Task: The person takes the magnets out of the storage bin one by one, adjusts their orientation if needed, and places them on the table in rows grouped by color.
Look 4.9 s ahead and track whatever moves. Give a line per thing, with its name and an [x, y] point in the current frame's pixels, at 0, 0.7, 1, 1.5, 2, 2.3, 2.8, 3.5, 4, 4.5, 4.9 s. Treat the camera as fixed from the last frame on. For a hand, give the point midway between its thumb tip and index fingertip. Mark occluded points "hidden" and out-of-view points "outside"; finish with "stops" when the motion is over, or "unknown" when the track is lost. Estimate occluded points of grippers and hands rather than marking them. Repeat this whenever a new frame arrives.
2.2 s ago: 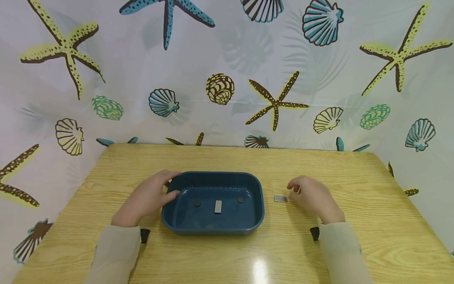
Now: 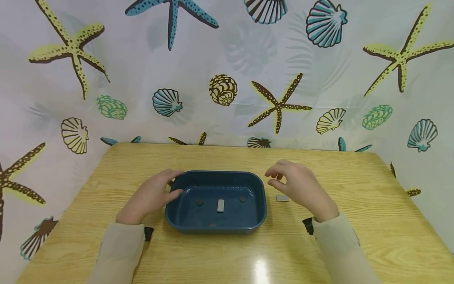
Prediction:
silver rectangular magnet: [221, 206] [221, 206] [221, 206] [221, 206] [220, 205] [221, 205] [222, 207] [221, 204] [229, 195] [238, 192] [247, 191]
right hand: [251, 177] [228, 185] [220, 188] [213, 196] [208, 200] [208, 201] [211, 203] [210, 200] [217, 192] [225, 190] [233, 189]

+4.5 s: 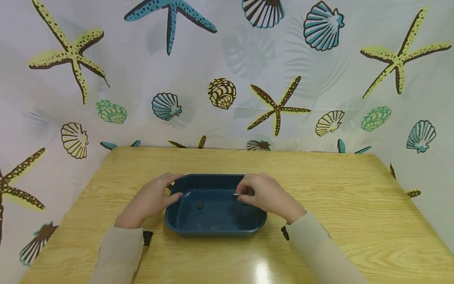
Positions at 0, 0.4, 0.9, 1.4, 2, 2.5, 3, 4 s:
silver rectangular magnet: [238, 195] [247, 193] [263, 191] [281, 190] [309, 189] [314, 194] [313, 202] [312, 202]
right hand: [225, 193] [233, 192] [247, 190] [265, 188] [289, 186] [293, 190] [293, 199] [292, 198]

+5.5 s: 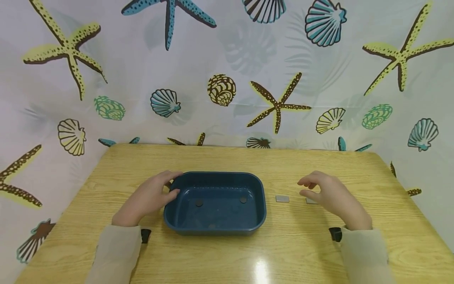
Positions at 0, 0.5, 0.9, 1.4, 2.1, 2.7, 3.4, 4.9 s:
right hand: [280, 184] [254, 186] [227, 197] [197, 206] [188, 209] [195, 209] [204, 194] [211, 206]

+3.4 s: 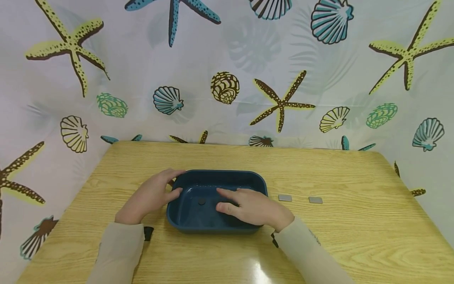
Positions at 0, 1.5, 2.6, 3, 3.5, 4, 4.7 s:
dark round magnet: hidden [223, 211] [222, 205] [231, 198] [248, 193] [269, 191] [284, 199]
right hand: [207, 192] [214, 205] [212, 200] [219, 193] [234, 189] [253, 189] [268, 196]

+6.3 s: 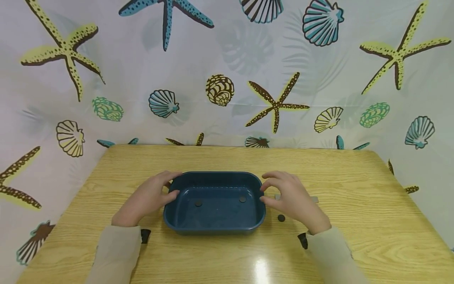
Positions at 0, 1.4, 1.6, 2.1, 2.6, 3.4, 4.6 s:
dark round magnet: [243, 200] [243, 200] [244, 198] [245, 197] [241, 194] [262, 189] [303, 211]
right hand: [246, 190] [227, 194] [227, 195] [229, 196] [228, 192] [247, 187] [284, 207]

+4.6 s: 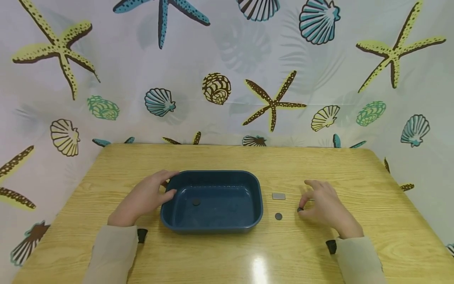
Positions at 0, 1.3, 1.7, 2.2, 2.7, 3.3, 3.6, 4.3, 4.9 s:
dark round magnet: [196, 203] [196, 203] [196, 203] [196, 203] [196, 203] [196, 203] [196, 203] [199, 206] [203, 209]
right hand: [281, 205] [276, 203] [263, 194] [239, 187] [213, 190] [193, 193] [188, 195] [188, 203] [191, 205]

